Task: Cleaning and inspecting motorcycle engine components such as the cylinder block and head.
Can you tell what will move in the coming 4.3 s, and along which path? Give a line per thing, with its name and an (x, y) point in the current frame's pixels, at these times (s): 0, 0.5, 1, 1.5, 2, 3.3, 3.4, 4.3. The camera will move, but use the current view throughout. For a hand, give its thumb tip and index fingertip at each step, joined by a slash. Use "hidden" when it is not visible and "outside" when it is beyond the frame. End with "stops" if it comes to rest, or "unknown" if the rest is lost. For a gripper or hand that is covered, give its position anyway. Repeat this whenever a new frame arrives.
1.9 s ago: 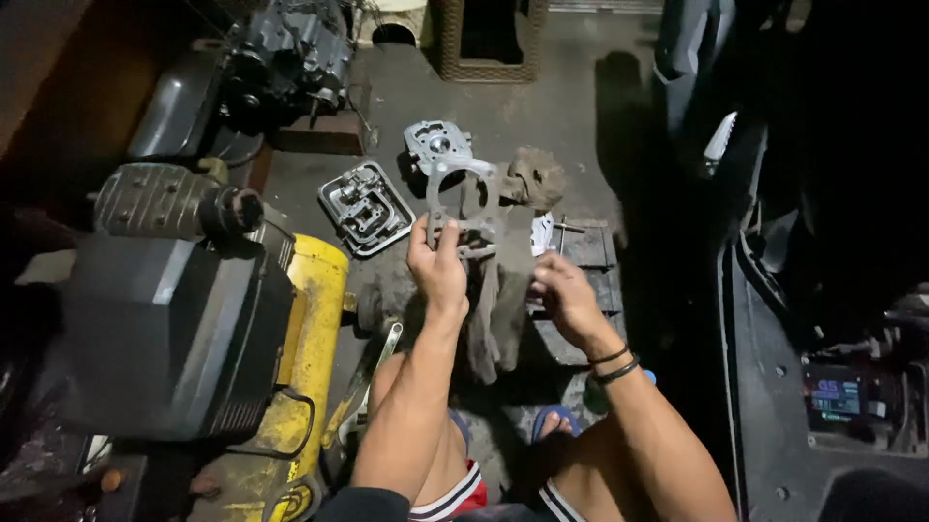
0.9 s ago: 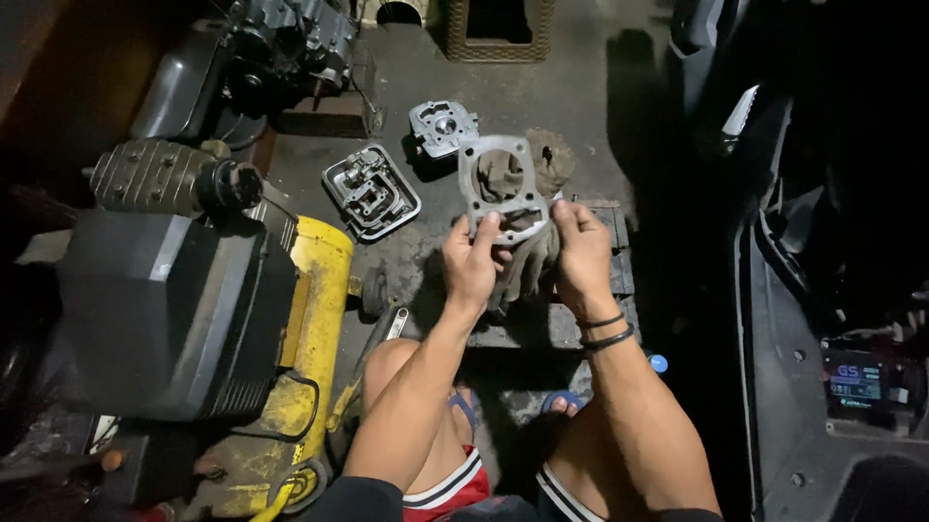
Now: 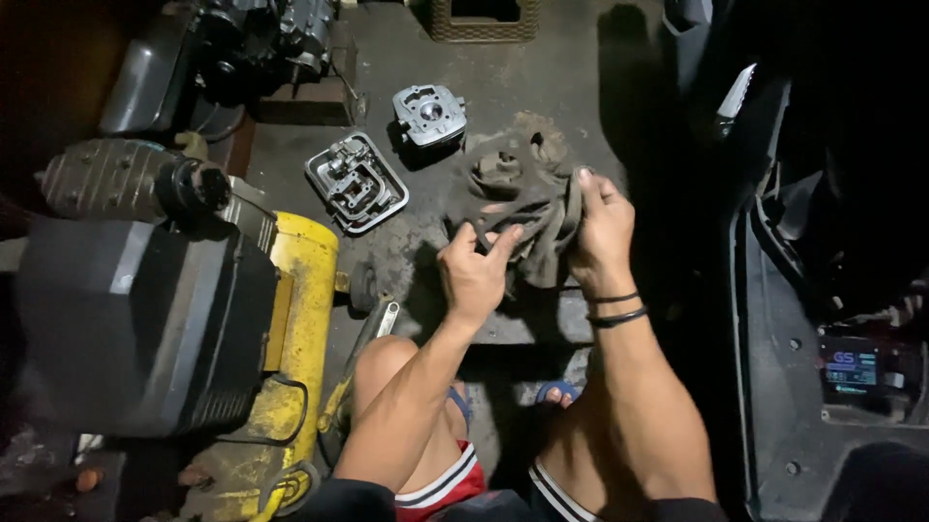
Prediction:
flat metal cylinder gasket: (491, 188) (484, 182) (436, 178) (483, 185) (481, 192) (492, 205) (497, 206) (489, 228)
dirty gray-brown rag: (531, 215) (518, 214) (514, 224) (505, 216) (499, 187) (528, 227) (525, 225) (501, 203)
left hand: (520, 228)/(498, 246) (514, 224)/(494, 212) (463, 202)/(446, 184) (482, 214)/(496, 199) (465, 229)/(477, 209) (476, 215)/(485, 204) (480, 218)/(486, 205) (483, 223)/(489, 217)
right hand: (588, 170)/(580, 183) (532, 203)/(532, 213) (569, 205)/(558, 201) (523, 226)/(533, 195) (498, 235)/(490, 220) (561, 212)/(570, 195) (545, 225)/(557, 198) (518, 225)/(519, 238)

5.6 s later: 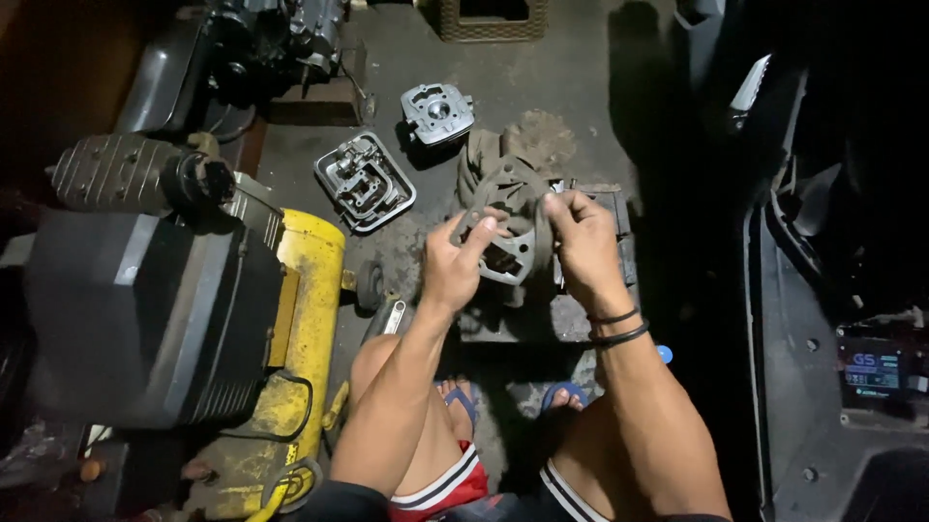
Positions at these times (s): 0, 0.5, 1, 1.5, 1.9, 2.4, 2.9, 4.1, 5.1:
flat metal cylinder gasket: (504, 222) (500, 226) (491, 229) (481, 188) (492, 196) (482, 185) (487, 190) (445, 169) (489, 186)
dirty gray-brown rag: (508, 196) (516, 190) (519, 199) (521, 214) (512, 209) (510, 200) (521, 219) (519, 210) (514, 200)
left hand: (497, 222)/(506, 229) (498, 226)/(505, 234) (485, 224)/(491, 222) (500, 225)/(484, 211) (504, 214)/(498, 247) (491, 221)/(490, 237) (491, 221)/(490, 236) (467, 208)/(467, 195) (505, 226)/(498, 213)
right hand: (548, 196)/(549, 213) (532, 223)/(546, 219) (535, 214)/(537, 223) (553, 198)/(546, 208) (543, 195)/(541, 209) (512, 214)/(518, 232) (553, 182)/(547, 200) (578, 180)/(567, 184) (537, 197)/(531, 221)

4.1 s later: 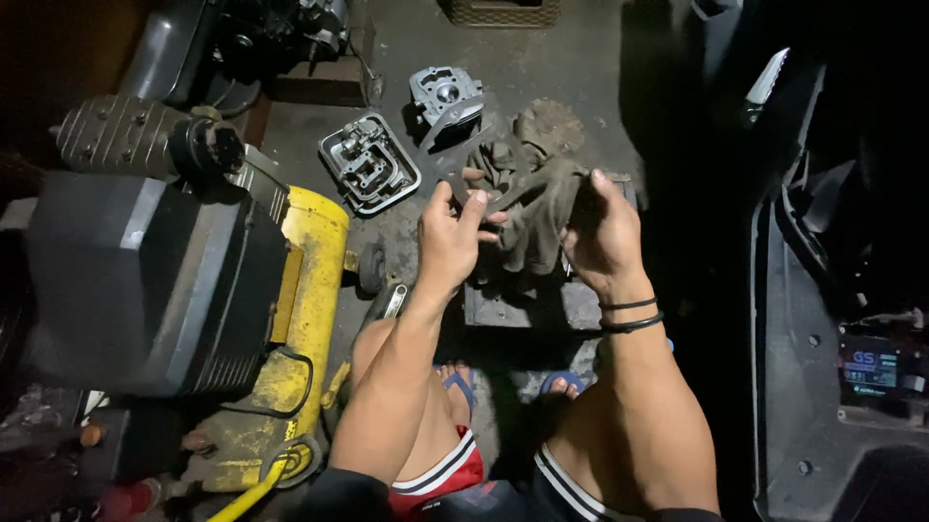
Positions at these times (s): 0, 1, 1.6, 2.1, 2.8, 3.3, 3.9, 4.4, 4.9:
flat metal cylinder gasket: (457, 154) (501, 173) (500, 180) (512, 183) (519, 193) (517, 193) (526, 194) (522, 190) (517, 193)
left hand: (478, 193)/(478, 181) (515, 214)/(509, 201) (511, 226)/(504, 196) (507, 228)/(502, 198) (515, 241)/(512, 205) (510, 241)/(507, 206) (516, 239)/(515, 209) (521, 231)/(519, 213) (509, 236)/(506, 213)
right hand: (592, 170)/(580, 173) (548, 186)/(541, 210) (548, 190)/(548, 215) (528, 204)/(539, 209) (561, 186)/(561, 217) (542, 207)/(553, 205) (572, 168)/(560, 211) (575, 173)/(571, 196) (554, 192)/(558, 211)

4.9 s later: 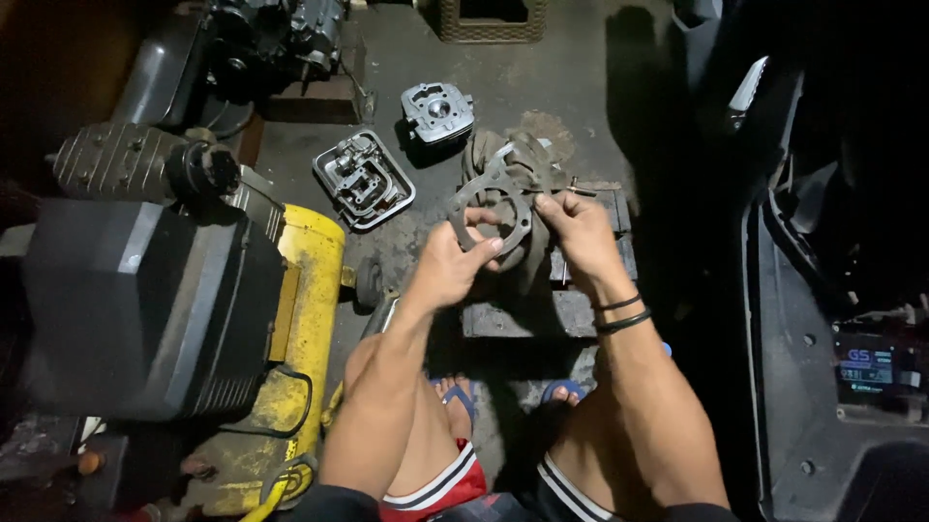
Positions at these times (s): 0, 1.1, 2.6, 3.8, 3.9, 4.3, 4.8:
flat metal cylinder gasket: (505, 203) (482, 187) (478, 184) (454, 182) (463, 187) (460, 192) (448, 204)
dirty gray-brown rag: (521, 204) (515, 209) (517, 207) (527, 205) (516, 202) (516, 181) (506, 169)
left hand: (498, 245)/(495, 223) (496, 218)/(490, 205) (485, 216)/(481, 206) (466, 218)/(462, 208) (470, 220)/(473, 205) (465, 216)/(469, 197) (426, 201)/(450, 194)
right hand: (542, 201)/(547, 219) (530, 203)/(548, 180) (530, 200)/(559, 175) (578, 188)/(589, 179) (544, 204)/(553, 189) (503, 226)/(500, 189) (487, 246)/(477, 208)

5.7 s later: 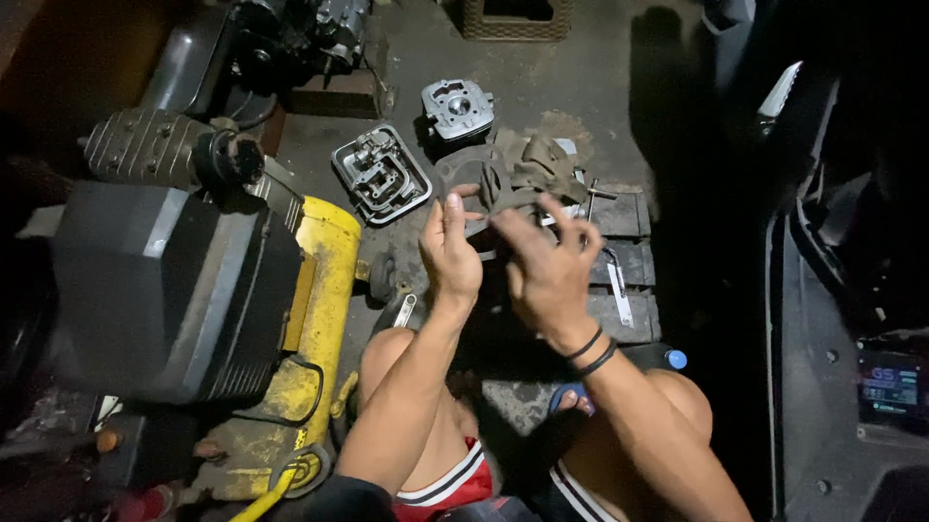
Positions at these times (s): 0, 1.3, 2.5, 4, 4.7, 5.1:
flat metal cylinder gasket: (478, 200) (488, 207) (488, 203) (484, 205) (494, 203) (513, 216)
dirty gray-brown rag: (531, 177) (532, 183) (524, 188) (523, 194) (540, 201) (536, 203)
left hand: (453, 198)/(473, 190) (454, 203)/(472, 187) (456, 195)/(470, 177) (451, 196)/(465, 170) (459, 191)/(475, 177) (491, 202)/(510, 190)
right hand: (513, 255)/(495, 214) (532, 252)/(498, 216) (533, 245)/(511, 210) (520, 252)/(526, 199) (586, 210)/(585, 195) (535, 225)/(552, 196)

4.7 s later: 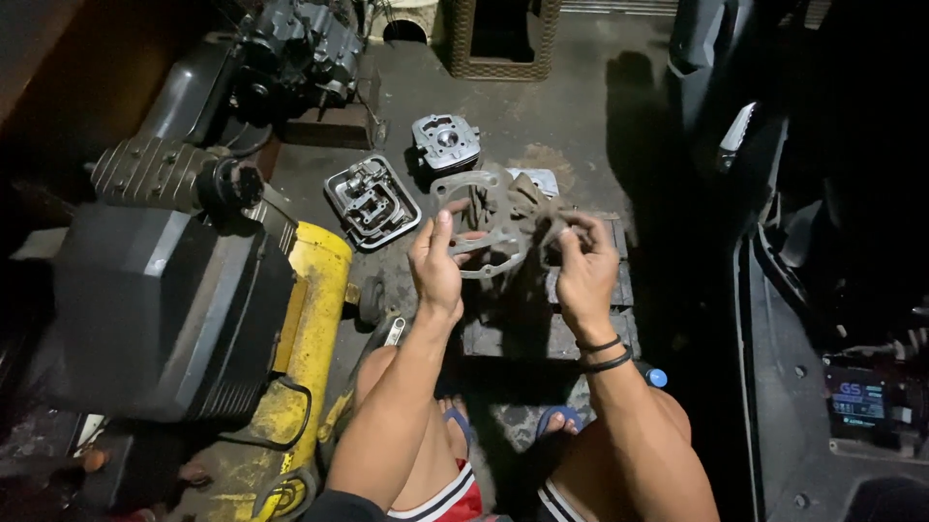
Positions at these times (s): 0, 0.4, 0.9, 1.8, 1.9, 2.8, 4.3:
flat metal cylinder gasket: (479, 223) (496, 236) (501, 237) (486, 227) (482, 223) (591, 250) (740, 266)
dirty gray-brown rag: (523, 222) (518, 223) (521, 219) (532, 235) (527, 232) (536, 239) (474, 322)
left hand: (446, 212)/(461, 199) (476, 222)/(494, 211) (476, 229)/(491, 222) (454, 219)/(475, 211) (447, 220)/(463, 208) (478, 220)/(498, 207) (436, 289)/(419, 296)
right hand: (565, 230)/(564, 216) (518, 244)/(533, 218) (508, 258)/(524, 237) (575, 222)/(574, 244) (556, 232)/(573, 231) (657, 267)/(652, 270) (797, 314)/(788, 312)

